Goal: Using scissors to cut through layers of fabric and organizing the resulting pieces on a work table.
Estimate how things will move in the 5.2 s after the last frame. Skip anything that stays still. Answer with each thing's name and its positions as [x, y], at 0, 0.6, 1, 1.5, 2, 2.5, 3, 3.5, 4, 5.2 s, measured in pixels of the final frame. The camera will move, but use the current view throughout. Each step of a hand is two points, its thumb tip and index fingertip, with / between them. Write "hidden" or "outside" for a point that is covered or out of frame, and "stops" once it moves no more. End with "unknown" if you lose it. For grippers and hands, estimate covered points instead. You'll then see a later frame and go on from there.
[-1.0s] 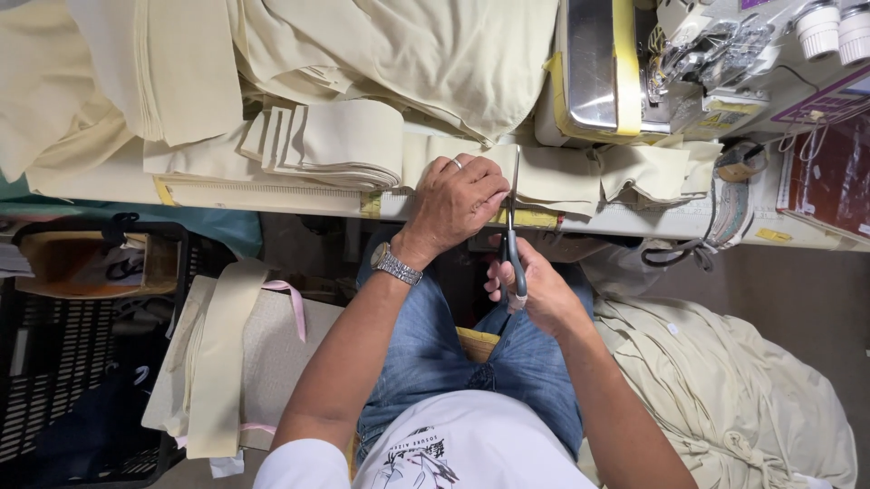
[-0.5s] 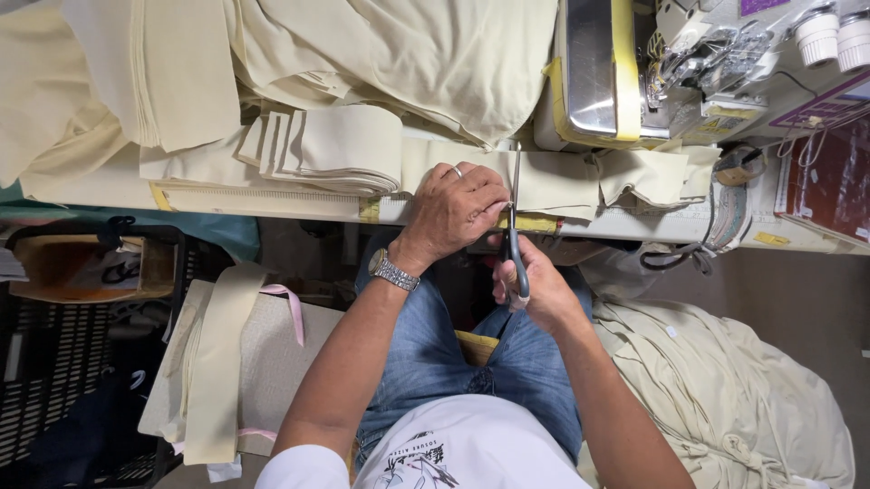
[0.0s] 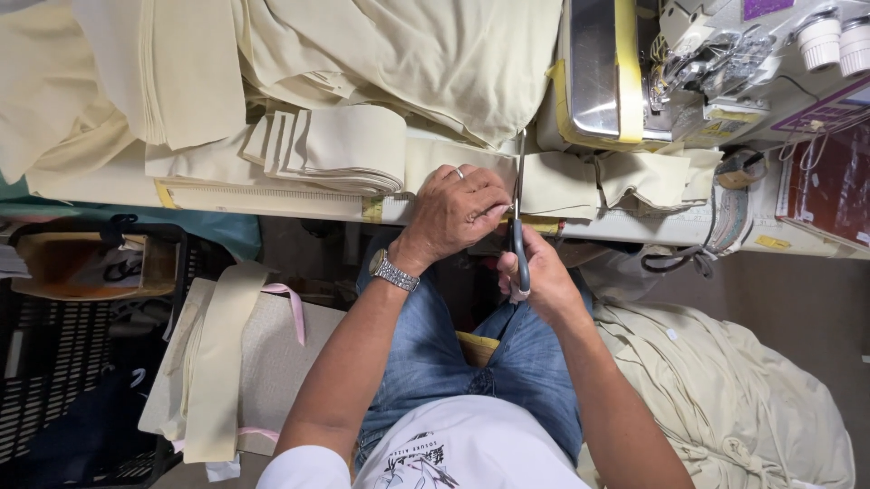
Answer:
black-handled scissors: [518, 225] [537, 210] [510, 277] [557, 242] [505, 262] [509, 242] [512, 228] [515, 218] [507, 281] [709, 312]
cream fabric strip: [451, 162] [452, 161] [375, 138] [369, 147] stops
left hand: [506, 205]/[503, 205] [505, 207]/[498, 206] [377, 157]/[378, 139] [491, 196]/[483, 202] [499, 197]/[489, 198] [497, 200]/[487, 198] [498, 207]/[487, 207] [502, 209]/[490, 209] [485, 247]/[478, 245] [426, 310]/[426, 306]
right hand: [499, 255]/[496, 236] [519, 242]/[513, 227] [508, 308]/[483, 289] [549, 266]/[527, 252] [494, 295]/[483, 279] [492, 271]/[488, 261] [496, 261]/[490, 249] [498, 247]/[491, 235] [520, 338]/[517, 278] [724, 335]/[696, 310]

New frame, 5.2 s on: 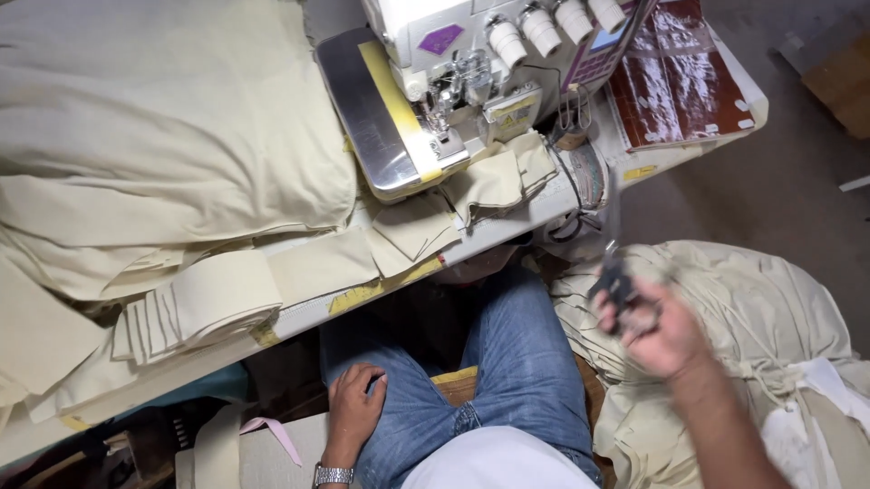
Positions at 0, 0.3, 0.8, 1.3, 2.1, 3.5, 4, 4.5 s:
black-handled scissors: [613, 265] [540, 311] [584, 270] [581, 260] [580, 250] [553, 339] [452, 301] [639, 258]
flat cream fabric offcuts: [412, 231] [412, 231] [412, 231] [412, 231] [412, 231] [412, 231] [412, 231] [688, 204]
crumpled cream fabric scraps: [498, 177] [498, 177] [498, 177] [498, 177] [518, 173] [486, 185] stops
right hand: [633, 281]/[603, 267] [574, 326]/[523, 323] [599, 305]/[575, 286] [595, 293]/[572, 273] [580, 284]/[566, 255] [567, 388]/[539, 343] [472, 327]/[446, 314] [631, 275]/[620, 258]

